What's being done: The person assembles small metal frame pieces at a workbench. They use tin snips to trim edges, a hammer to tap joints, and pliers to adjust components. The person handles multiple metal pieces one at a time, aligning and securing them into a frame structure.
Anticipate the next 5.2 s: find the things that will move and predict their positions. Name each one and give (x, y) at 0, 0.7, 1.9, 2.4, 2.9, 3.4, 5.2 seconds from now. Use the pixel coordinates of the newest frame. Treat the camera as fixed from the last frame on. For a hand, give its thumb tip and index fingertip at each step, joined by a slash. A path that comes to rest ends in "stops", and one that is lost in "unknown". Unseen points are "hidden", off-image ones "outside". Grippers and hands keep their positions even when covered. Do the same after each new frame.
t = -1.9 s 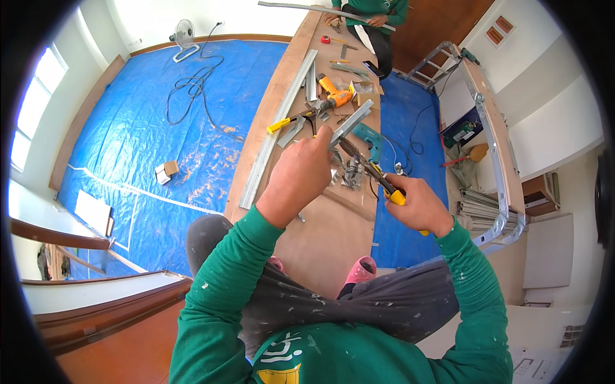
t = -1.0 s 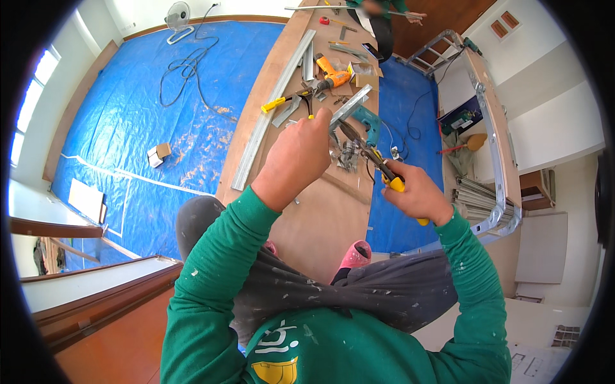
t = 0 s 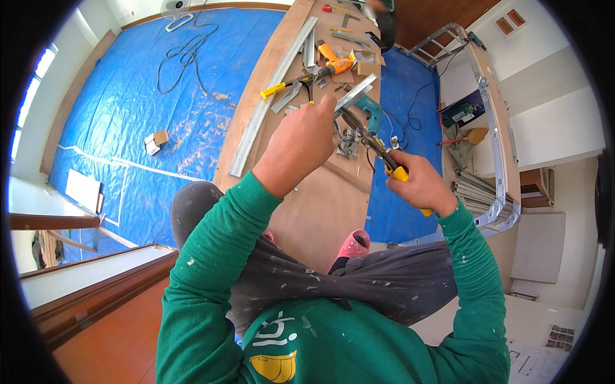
yellow-handled tin snips: (383, 154) (384, 154) (384, 155) (380, 154) (383, 157) (385, 159) (379, 178)
short galvanized metal channel: (342, 104) (343, 105) (342, 106) (339, 106) (343, 109) (345, 109) (344, 133)
left hand: (321, 127)/(322, 116) (320, 127)/(321, 116) (319, 130)/(321, 119) (317, 132)/(320, 121) (321, 130)/(322, 122) (324, 130)/(324, 121) (341, 143)/(337, 138)
right hand: (392, 180)/(386, 162) (390, 180)/(387, 167) (391, 182)/(385, 167) (390, 181)/(383, 164) (391, 183)/(387, 171) (391, 183)/(385, 171) (374, 201)/(384, 190)

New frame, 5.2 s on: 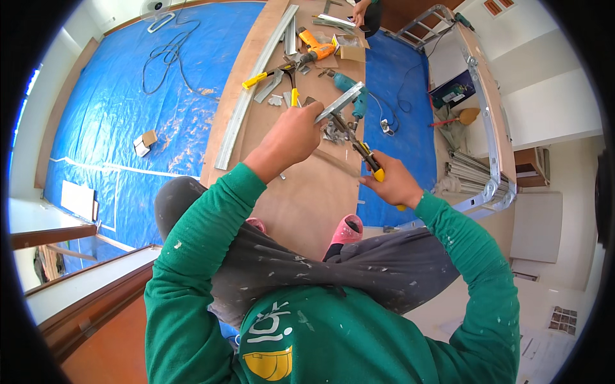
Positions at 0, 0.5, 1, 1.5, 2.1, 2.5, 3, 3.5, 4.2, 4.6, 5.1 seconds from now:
yellow-handled tin snips: (366, 156) (366, 150) (365, 148) (346, 133) (339, 124) (341, 124) (342, 125) (342, 133) (341, 137) (336, 130) (343, 131)
short galvanized metal channel: (326, 112) (330, 103) (326, 104) (300, 85) (301, 76) (301, 81) (299, 82) (305, 89) (305, 101) (299, 90) (310, 93)
left hand: (323, 122)/(319, 118) (324, 114)/(319, 111) (319, 113)/(316, 108) (361, 133)/(351, 128) (356, 129)/(345, 120) (344, 131)/(324, 105) (285, 95)/(288, 82) (291, 100)/(292, 92) (295, 112)/(292, 107) (284, 103)/(283, 92) (292, 107)/(296, 96)
right hand: (361, 180)/(372, 169) (360, 173)/(367, 159) (358, 169)/(369, 162) (335, 154)/(342, 135) (329, 152)/(338, 143) (337, 143)/(346, 137) (340, 143)/(352, 137) (337, 155)/(348, 147) (330, 155)/(345, 154) (332, 147)/(344, 142) (337, 148)/(351, 139)

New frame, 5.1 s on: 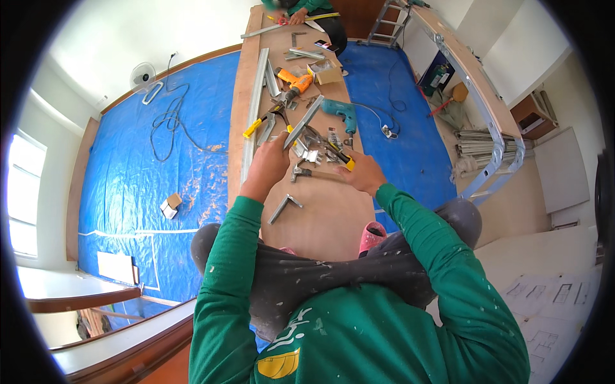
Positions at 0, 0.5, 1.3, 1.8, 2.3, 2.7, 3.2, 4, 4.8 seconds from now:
yellow-handled tin snips: (337, 154) (337, 152) (314, 197) (315, 190) (294, 146) (290, 149) (285, 147) (282, 142) (284, 142)
short galvanized metal channel: (296, 132) (296, 126) (290, 174) (293, 162) (264, 112) (244, 121) (235, 114) (236, 109) (243, 109)
left hand: (285, 147)/(286, 137) (329, 165)/(311, 158) (331, 205)/(331, 208) (330, 197)/(324, 204) (257, 127)/(253, 114) (241, 129)/(241, 126) (239, 123)/(239, 130) (234, 123)/(235, 115) (230, 126)/(236, 113)
right hand: (336, 170)/(348, 158) (330, 166)/(341, 162) (308, 208)/(319, 211) (307, 199)/(315, 203) (292, 153)/(303, 153) (285, 160)/(292, 151) (279, 157)/(284, 143) (276, 153)/(282, 138) (279, 154)/(284, 143)

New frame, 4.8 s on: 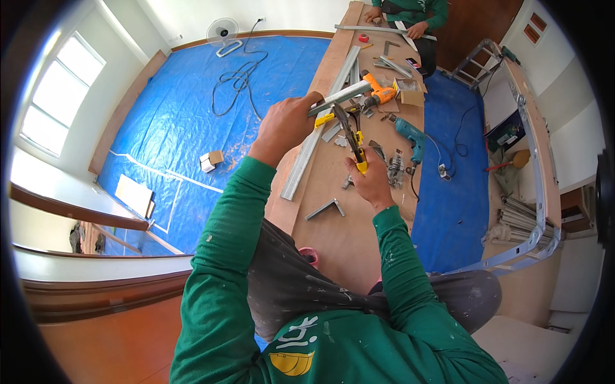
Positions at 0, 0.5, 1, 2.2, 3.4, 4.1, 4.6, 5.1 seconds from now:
yellow-handled tin snips: (356, 149) (353, 150) (353, 158) (358, 195) (366, 206) (360, 223) stops
short galvanized metal channel: (330, 101) (330, 100) (337, 110) (344, 151) (327, 136) (347, 136) (348, 137) (341, 136)
left hand: (310, 112)/(320, 102) (309, 110)/(316, 103) (314, 119)/(323, 113) (331, 154)/(334, 152) (339, 142)/(338, 149) (359, 158)/(358, 151) (358, 157)/(358, 152) (353, 149)/(350, 147)
right hand: (347, 159)/(355, 150) (344, 163)/(351, 163) (342, 169)/(346, 177) (345, 205)/(351, 214) (359, 218)/(375, 214) (350, 240)/(376, 216) (349, 238)/(374, 214) (367, 149)/(362, 144)

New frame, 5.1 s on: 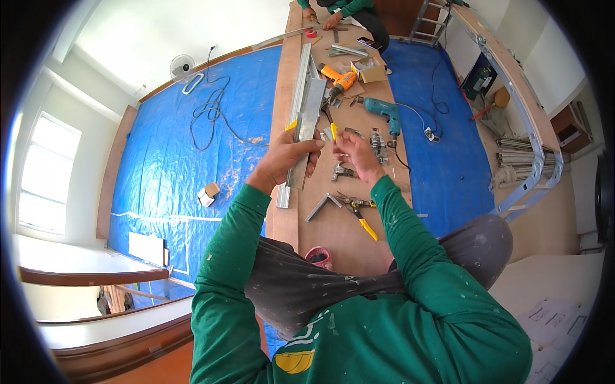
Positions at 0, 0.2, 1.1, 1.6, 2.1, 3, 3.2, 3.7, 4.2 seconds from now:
short galvanized metal channel: (307, 133) (322, 141) (334, 156) (389, 135) (403, 135) (378, 140) (380, 138) (382, 138) (377, 132)
small L-shaped metal frame piece: (322, 204) (322, 204) (322, 204) (326, 200) (347, 166) (325, 201) (323, 200) (327, 206) (327, 206)
left hand: (321, 142)/(319, 141) (333, 159)/(333, 157) (349, 161)/(342, 163) (325, 214)/(316, 202) (343, 175)/(347, 171) (315, 207)/(316, 202) (312, 208)/(313, 203) (311, 151)/(313, 156) (382, 157)/(361, 127)
right hand: (340, 138)/(336, 134) (373, 89)/(339, 86) (363, 76)/(349, 90) (425, 83)/(417, 89) (436, 89)/(429, 92) (422, 82)/(406, 81) (430, 81)/(407, 76) (436, 80)/(411, 70) (420, 77)/(391, 67)

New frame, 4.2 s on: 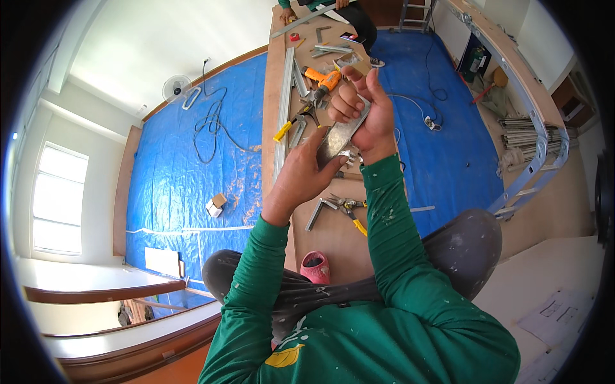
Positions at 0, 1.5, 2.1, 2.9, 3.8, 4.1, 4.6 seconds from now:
short galvanized metal channel: (338, 137) (227, 141) (226, 145) (224, 143) (251, 149) (269, 148) (275, 164)
wooden-handled claw hammer: (354, 177) (301, 139) (246, 129) (264, 122) (354, 176) (358, 185) (366, 188)
left hand: (348, 162)/(327, 133) (228, 152)/(228, 152) (225, 155)/(226, 154) (228, 140)/(235, 144) (251, 145)/(262, 155) (270, 151)/(274, 161) (278, 163)/(280, 174)
right hand: (377, 70)/(342, 68) (305, 145)/(305, 130) (257, 142)/(246, 117) (270, 129)/(266, 105) (342, 175)/(352, 179) (351, 186)/(361, 185) (356, 188)/(362, 185)

